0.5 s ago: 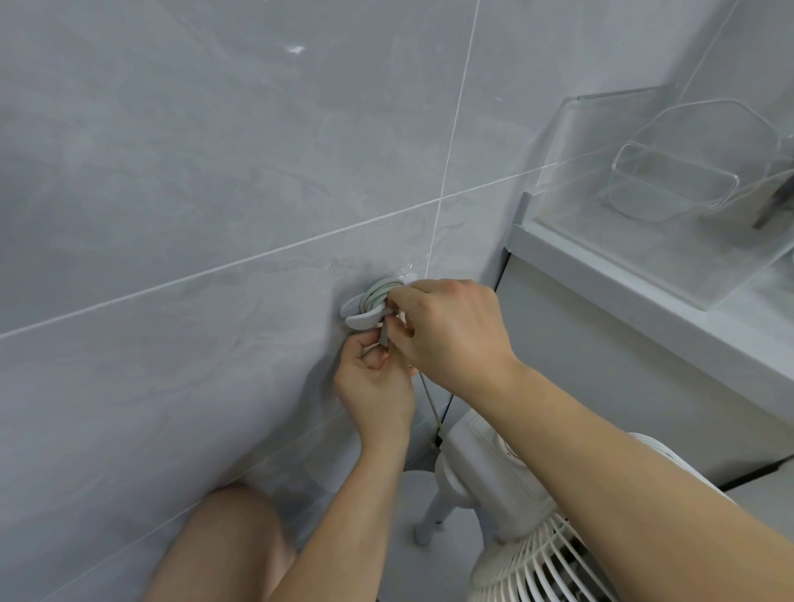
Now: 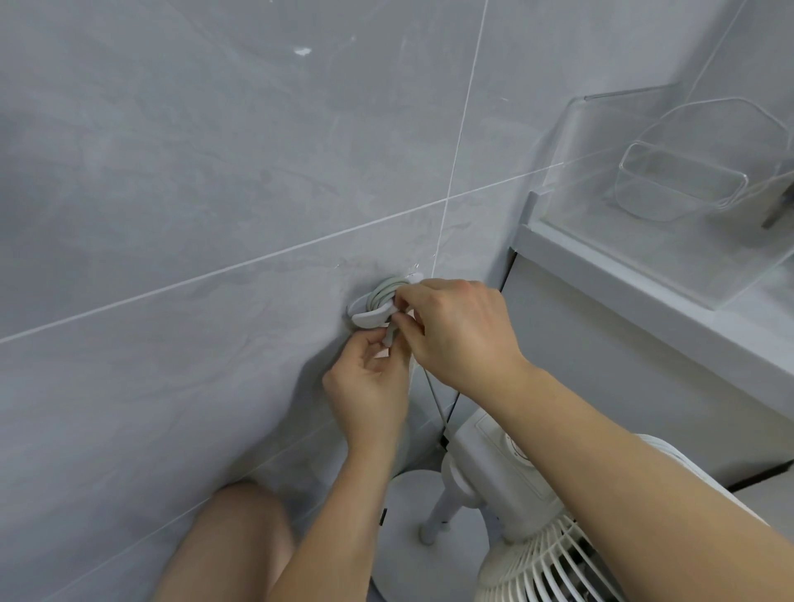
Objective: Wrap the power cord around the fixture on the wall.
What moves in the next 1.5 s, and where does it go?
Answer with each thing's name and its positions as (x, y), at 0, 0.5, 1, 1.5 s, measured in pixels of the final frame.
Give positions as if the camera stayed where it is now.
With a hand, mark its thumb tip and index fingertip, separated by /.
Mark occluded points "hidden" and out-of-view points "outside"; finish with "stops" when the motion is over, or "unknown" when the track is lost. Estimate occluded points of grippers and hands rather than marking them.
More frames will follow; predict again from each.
right hand: (401, 309)/(408, 315) (401, 308)/(412, 318) (400, 305)/(401, 308) (413, 296)/(421, 312)

